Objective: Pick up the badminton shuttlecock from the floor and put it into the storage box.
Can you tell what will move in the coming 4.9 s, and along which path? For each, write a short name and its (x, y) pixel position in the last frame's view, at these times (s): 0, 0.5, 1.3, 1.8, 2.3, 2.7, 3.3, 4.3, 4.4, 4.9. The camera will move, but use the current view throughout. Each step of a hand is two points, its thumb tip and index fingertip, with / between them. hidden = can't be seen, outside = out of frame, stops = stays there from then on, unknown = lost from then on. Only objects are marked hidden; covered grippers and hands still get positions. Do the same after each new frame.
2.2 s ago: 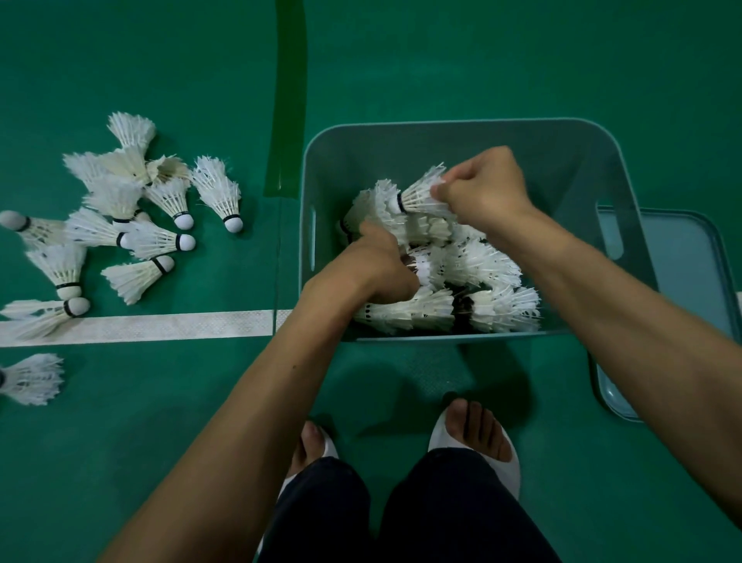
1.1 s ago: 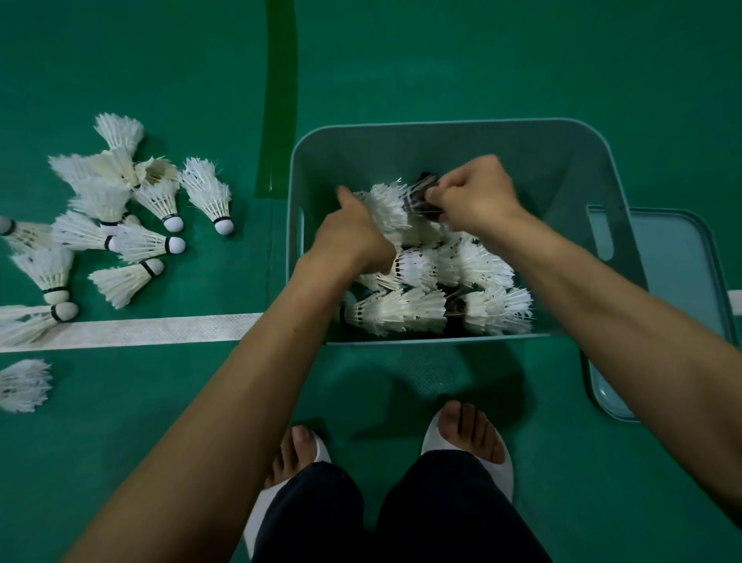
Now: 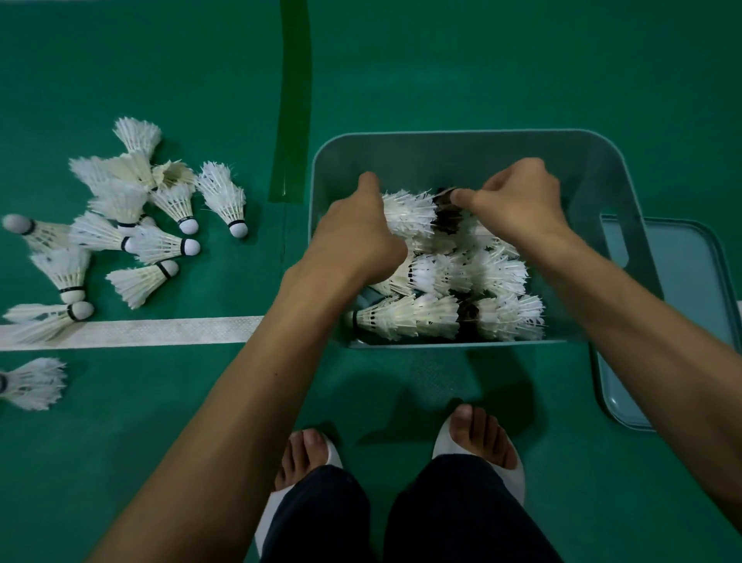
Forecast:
white feather shuttlecock: (227, 207) (227, 207) (231, 224) (231, 262) (236, 263) (210, 137) (518, 202) (471, 208) stops
white feather shuttlecock: (161, 245) (161, 245) (153, 270) (148, 287) (188, 245) (168, 164) (428, 183) (450, 217) (462, 209) (520, 199)
white feather shuttlecock: (141, 282) (141, 282) (141, 282) (141, 282) (192, 270) (110, 165) (445, 221) (422, 205) (433, 209) (423, 239)
left hand: (382, 239)/(382, 186) (221, 249)/(219, 238) (150, 282)/(118, 283) (153, 279)/(143, 302) (219, 261)/(173, 257) (198, 167)/(172, 183) (459, 206)/(425, 220) (454, 206)/(437, 208) (460, 206)/(448, 208) (424, 220)/(432, 231)
right hand: (454, 190)/(479, 213) (249, 157)/(273, 169) (212, 213)/(204, 205) (217, 243)/(209, 245) (242, 242)/(227, 240) (226, 131)/(219, 110) (552, 181)/(544, 190) (477, 201)/(474, 239) (479, 199)/(482, 218) (557, 192)/(544, 214)

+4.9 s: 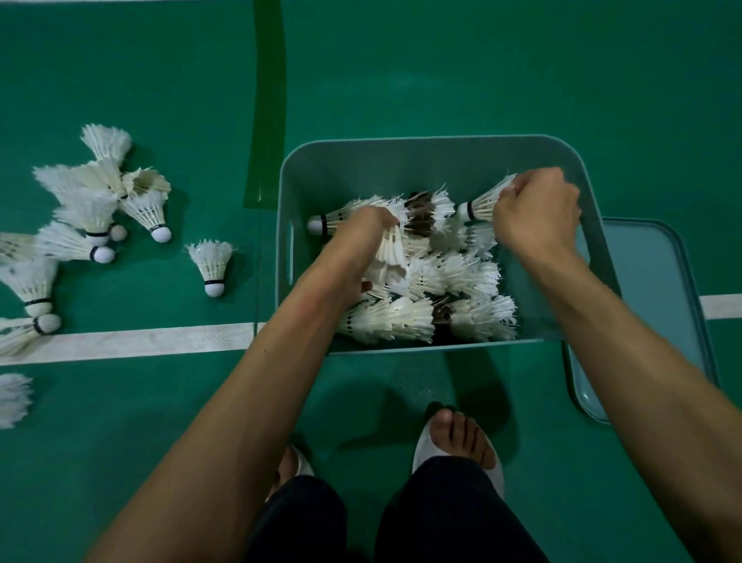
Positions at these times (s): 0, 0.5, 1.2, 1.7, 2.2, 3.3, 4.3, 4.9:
white feather shuttlecock: (487, 203) (454, 210) (456, 213) (457, 215) (457, 215) (457, 215) hidden hidden
white feather shuttlecock: (390, 245) (388, 251) (461, 207) (490, 205) (472, 212) (401, 229) hidden hidden
white feather shuttlecock: (211, 266) (211, 266) (211, 266) (211, 266) (211, 266) (211, 266) (193, 278) (189, 185)
white feather shuttlecock: (72, 244) (72, 244) (72, 244) (72, 244) (72, 244) (72, 244) (72, 244) (177, 249)
frayed white feather shuttlecock: (89, 215) (89, 215) (89, 215) (89, 215) (89, 215) (89, 215) (89, 215) (109, 205)
left hand: (392, 226)/(401, 236) (394, 229)/(383, 233) (422, 237)/(415, 228) (399, 258)/(382, 194) (393, 254)/(382, 199) (184, 289)/(168, 284) (133, 207)/(57, 183) (132, 218)/(130, 227)
right hand: (521, 196)/(509, 217) (463, 201)/(459, 205) (482, 194)/(480, 196) (510, 200)/(498, 195) (477, 209)/(477, 209) (165, 254)/(150, 262) (181, 286)/(167, 255) (162, 192)/(172, 192)

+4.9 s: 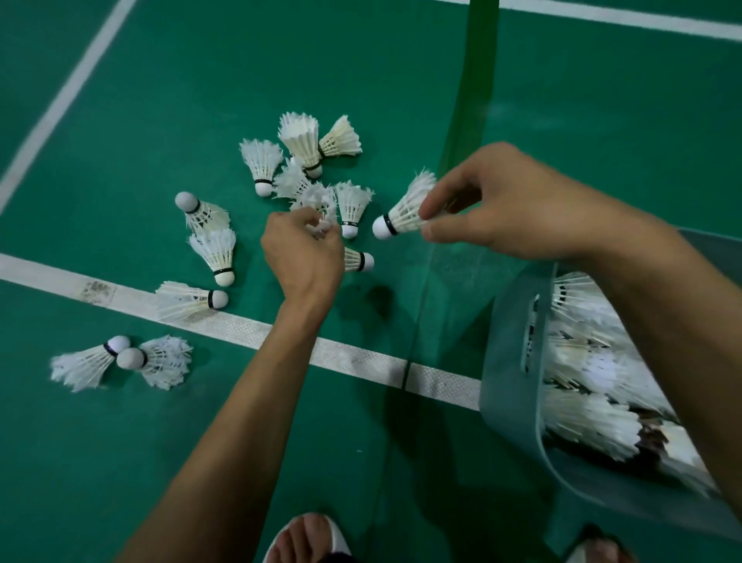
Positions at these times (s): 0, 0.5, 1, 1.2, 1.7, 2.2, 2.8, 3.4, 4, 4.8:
white feather shuttlecock: (406, 209) (705, 201) (598, 350) (562, 341) (558, 349) (555, 357) (556, 353) hidden hidden hidden
white feather shuttlecock: (351, 260) (599, 295) (698, 327) (697, 309) (721, 356) (716, 349) (715, 362) (706, 403) (708, 386) (623, 372)
frayed white feather shuttlecock: (317, 207) (580, 193) (657, 237) (651, 224) (674, 263) (674, 257) (679, 269) (680, 285) (722, 267) (704, 283)
left hand: (333, 226)/(331, 235) (602, 213)/(539, 203) (684, 246)/(604, 235) (679, 235)/(594, 227) (695, 280)/(620, 275) (694, 275)/(620, 271) (701, 285)/(628, 282) (712, 305)/(634, 286) (721, 281)/(673, 284) (712, 300)/(657, 292)
right hand: (420, 231)/(422, 229) outside (660, 378)/(655, 365) (595, 365)/(605, 349) unknown

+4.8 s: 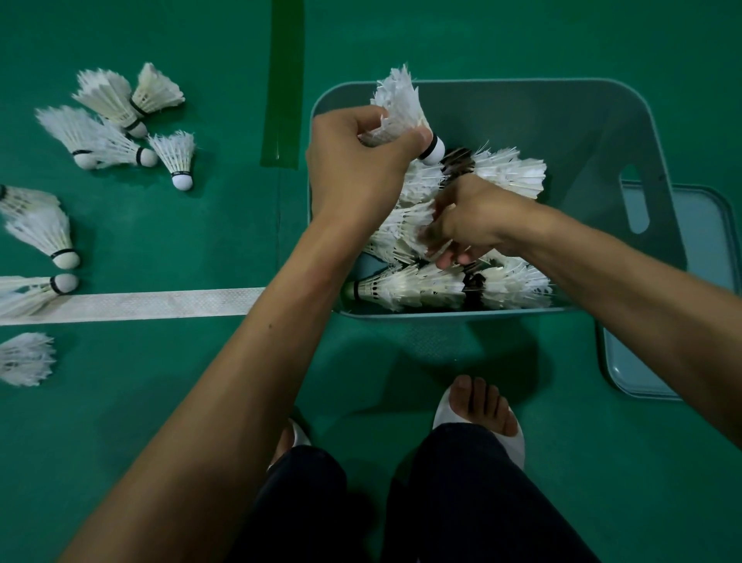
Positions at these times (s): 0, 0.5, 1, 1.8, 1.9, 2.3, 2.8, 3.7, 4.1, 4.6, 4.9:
frayed white feather shuttlecock: (406, 114) (406, 115) (410, 138) (478, 182) (493, 203) (429, 225) (426, 226) hidden hidden hidden hidden
white feather shuttlecock: (175, 159) (175, 159) (175, 159) (175, 159) (175, 159) (175, 159) (175, 159) (175, 159) (168, 159) (209, 104) (269, 10)
cream feather shuttlecock: (112, 104) (112, 104) (112, 104) (112, 104) (112, 104) (112, 104) (112, 104) (112, 104) (112, 104) (151, 92) (201, 56)
white feather shuttlecock: (123, 147) (123, 147) (123, 147) (123, 147) (123, 147) (123, 147) (123, 147) (123, 147) (123, 147) (170, 135) (211, 124)
left hand: (428, 131)/(408, 144) (431, 127)/(405, 133) (438, 157)/(405, 156) (418, 198)/(411, 150) (391, 215)/(393, 180) (376, 253)/(364, 187) (374, 249)/(372, 192) (182, 218)/(150, 202) (112, 122)/(62, 114) (116, 133)/(136, 112) (168, 85)/(175, 76)
right hand: (419, 237)/(432, 224) (415, 231)/(432, 223) (415, 229)/(422, 223) (487, 183)/(497, 190) (513, 197)/(517, 211) (440, 222)/(438, 220) (434, 219)/(451, 220) (212, 109)/(214, 122) (155, 161)/(148, 160) (188, 88)/(198, 80) outside

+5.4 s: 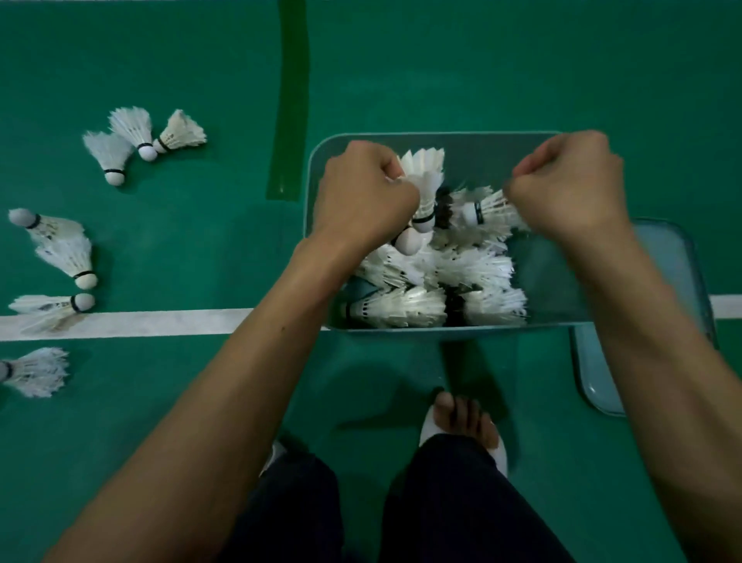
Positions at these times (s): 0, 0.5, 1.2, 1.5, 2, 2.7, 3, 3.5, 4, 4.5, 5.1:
white feather shuttlecock: (492, 210) (437, 247) hidden hidden hidden hidden hidden hidden hidden hidden hidden
cream feather shuttlecock: (423, 186) (400, 189) (450, 233) (498, 230) (450, 247) hidden hidden hidden hidden hidden hidden
white feather shuttlecock: (405, 232) (389, 232) (419, 256) (413, 262) (407, 265) (451, 257) (478, 249) (485, 245) (475, 247) (464, 238) hidden
left hand: (397, 189)/(402, 196) (375, 192)/(385, 201) (443, 219)/(445, 217) (419, 234)/(437, 181) (420, 241)/(436, 210) (469, 255)/(457, 186) (484, 235)/(471, 188) (431, 259)/(456, 233) (429, 260)/(456, 228) (379, 179)/(392, 153) (161, 179)/(124, 133)
right hand: (519, 182)/(512, 180) (461, 228)/(451, 227) (457, 228)/(459, 218) (515, 217)/(521, 227) (458, 235)/(463, 231) (481, 232)/(469, 212) (495, 241)/(505, 241) (501, 240)/(497, 242) (483, 230)/(491, 236) (398, 122)/(395, 140) (204, 127)/(186, 136)

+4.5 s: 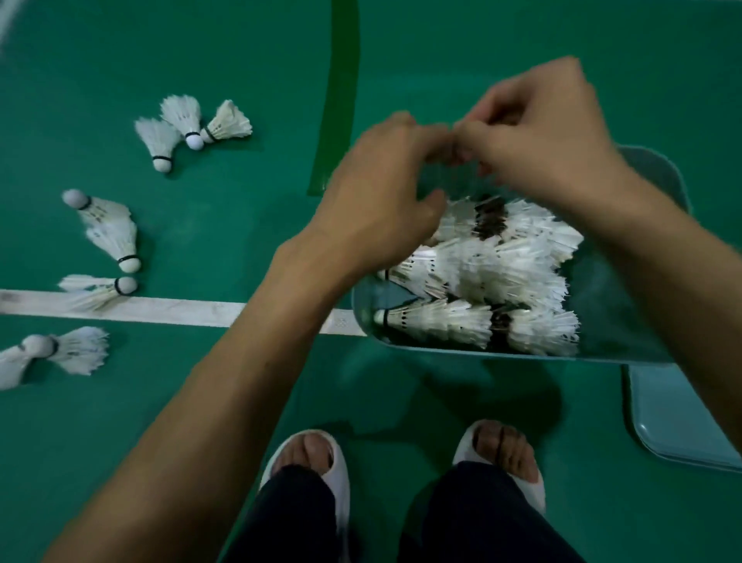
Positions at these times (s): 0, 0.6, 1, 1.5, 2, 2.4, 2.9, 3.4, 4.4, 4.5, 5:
worn cream feather shuttlecock: (226, 123) (226, 123) (224, 128) (256, 144) (466, 58) (608, 226) (560, 250) (564, 248) (555, 220) (558, 220) hidden
white feather shuttlecock: (184, 120) (184, 120) (204, 124) (230, 169) (392, 88) (498, 197) (474, 249) (502, 258) (498, 260) (502, 261) (513, 273)
white feather shuttlecock: (159, 142) (159, 142) (179, 163) (209, 196) (365, 168) (464, 260) (441, 300) (464, 302) (459, 305) (461, 305) (462, 316)
left hand: (439, 188)/(454, 160) (204, 170)/(172, 123) (199, 148)/(192, 111) (236, 180)/(208, 163) (411, 115)/(383, 107) (509, 222)/(481, 212) (483, 269)/(456, 259) (512, 274)/(478, 260) (506, 277)/(480, 259) (513, 276)/(490, 260) (517, 290)/(494, 275)
right hand: (467, 128)/(461, 147) (252, 120)/(233, 129) (233, 135)/(214, 130) (237, 125)/(261, 126) (473, 52)/(529, 20) (648, 195)/(648, 196) (582, 243)/(574, 264) (573, 255)/(589, 279) (560, 252)/(576, 191) (560, 243)/(577, 191) (518, 256)/(510, 236)

